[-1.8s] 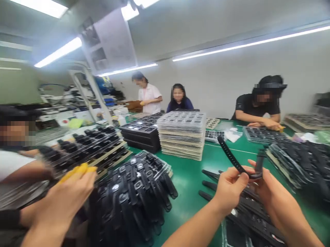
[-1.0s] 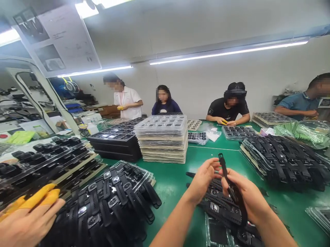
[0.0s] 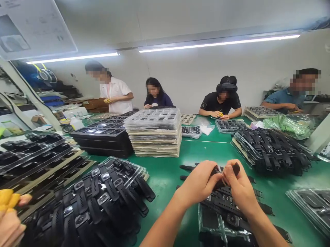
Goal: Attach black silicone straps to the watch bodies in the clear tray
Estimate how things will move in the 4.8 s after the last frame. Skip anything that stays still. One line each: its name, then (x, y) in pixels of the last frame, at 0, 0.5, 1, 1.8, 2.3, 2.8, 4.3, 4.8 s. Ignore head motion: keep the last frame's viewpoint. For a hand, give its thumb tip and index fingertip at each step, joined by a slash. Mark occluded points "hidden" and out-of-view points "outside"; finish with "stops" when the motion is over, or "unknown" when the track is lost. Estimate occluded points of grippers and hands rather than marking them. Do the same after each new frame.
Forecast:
black smartwatch with silicone straps: (222, 175) (223, 170) (217, 173) (217, 173) (217, 175) (217, 179) (219, 171) (220, 168)
left hand: (223, 176)/(225, 178) (222, 178)/(222, 174) (214, 164)/(213, 158) (219, 166)/(216, 161) (221, 168)/(219, 162) (222, 171)/(224, 172) (221, 173)/(223, 163) (216, 174)/(222, 168)
right hand: (225, 166)/(224, 173) (226, 161)/(228, 162) (223, 163)/(221, 167) (219, 161)/(219, 168) (220, 161)/(220, 166) (217, 164)/(211, 165) (221, 164)/(218, 167) (224, 161)/(222, 169)

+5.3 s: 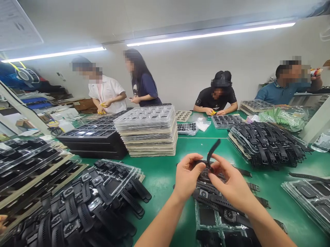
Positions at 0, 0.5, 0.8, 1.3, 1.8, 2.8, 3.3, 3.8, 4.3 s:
black smartwatch with silicone straps: (206, 173) (212, 169) (212, 169) (214, 171) (218, 168) (211, 191) (206, 193) (213, 191) (210, 190)
left hand: (206, 164)/(204, 160) (213, 174)/(211, 158) (213, 172)/(212, 163) (215, 174)/(216, 165) (216, 175)/(218, 167) (216, 201)/(211, 188) (213, 196)/(210, 188) (213, 196)/(210, 186) (212, 197)/(209, 185)
right hand: (210, 174)/(206, 157) (216, 166)/(217, 169) (215, 166)/(214, 164) (215, 167)/(208, 165) (225, 167)/(217, 160) (218, 196)/(216, 191) (216, 196)/(210, 192) (218, 191)/(216, 190) (217, 192)/(213, 190)

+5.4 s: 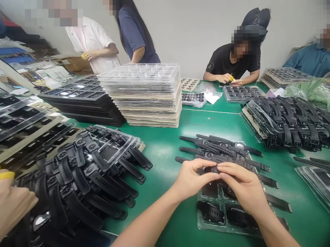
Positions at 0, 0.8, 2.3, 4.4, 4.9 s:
black smartwatch with silicone straps: (216, 170) (219, 170) (221, 169) (217, 182) (211, 177)
left hand: (221, 177)/(218, 167) (223, 174)/(217, 165) (224, 178)/(221, 164) (207, 173)/(217, 175) unknown
right hand: (221, 172)/(216, 170) (226, 173)/(222, 171) (228, 169)/(224, 167) (219, 175)/(218, 171) (215, 169)/(213, 165)

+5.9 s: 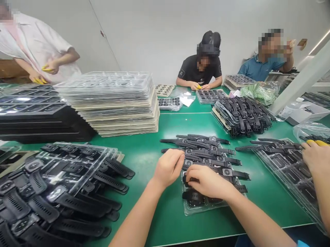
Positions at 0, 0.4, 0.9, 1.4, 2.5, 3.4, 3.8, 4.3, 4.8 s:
black smartwatch with silicone straps: (210, 177) (210, 177) (210, 177) (211, 157) (159, 152) (192, 144) (186, 142) (187, 142) (190, 145)
left hand: (182, 157)/(186, 157) (182, 157)/(186, 159) (185, 159)/(189, 163) (189, 156)/(193, 151) (159, 142)/(161, 145) (191, 144)/(192, 144) (187, 142)/(187, 150) (185, 144)/(188, 152) (190, 156)/(182, 133)
right hand: (190, 182)/(186, 187) (200, 173)/(198, 173) (218, 180)/(222, 180) (222, 155)/(220, 163) (189, 178)/(181, 179) (191, 146)/(191, 138) (191, 141)/(191, 143) (188, 147)/(189, 146) (202, 146)/(202, 146)

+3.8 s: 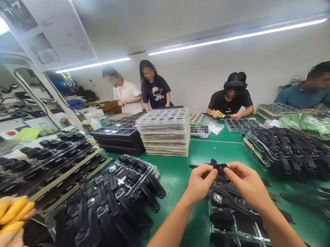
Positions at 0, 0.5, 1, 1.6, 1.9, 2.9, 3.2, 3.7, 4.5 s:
black smartwatch with silicone straps: (219, 169) (219, 169) (222, 174) (231, 188) (231, 188) (229, 187) (226, 186) (220, 182) (235, 191)
left hand: (219, 170)/(219, 178) (218, 172)/(221, 180) (222, 185)/(214, 160) (229, 193)/(228, 170) (230, 195)/(231, 172) (233, 200)/(231, 173) (228, 185)/(229, 176) (214, 176)/(216, 166) (233, 197)/(235, 189)
right hand: (224, 170)/(224, 171) (221, 175)/(221, 174) (236, 177)/(235, 177) (235, 185)/(235, 186) (236, 186)/(234, 186) (235, 186)/(233, 185) (239, 177)/(237, 181) (232, 179)/(226, 182) (236, 183)/(233, 183)

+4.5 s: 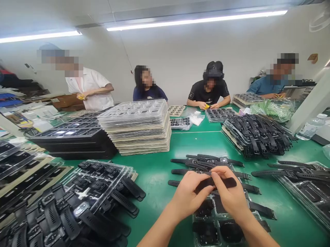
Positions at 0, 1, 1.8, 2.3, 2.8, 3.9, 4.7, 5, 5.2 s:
black smartwatch with silicone straps: (211, 183) (204, 179) (207, 181) (209, 196) (213, 202) (209, 188) (211, 177) (212, 175) (199, 176)
left hand: (210, 188)/(212, 180) (199, 180)/(203, 174) (210, 186)/(209, 178) (211, 185)/(214, 188) (216, 190)/(220, 200) (214, 186)/(214, 181) (206, 186)/(213, 181) (207, 185)/(213, 180) (202, 177)/(205, 176)
right hand: (212, 174)/(210, 175) (213, 176)/(206, 188) (209, 175)/(208, 190) (209, 176)/(208, 186) (219, 164)/(218, 171) (221, 167)/(217, 164) (213, 168)/(211, 178) (213, 168)/(210, 178) (205, 182)/(199, 169)

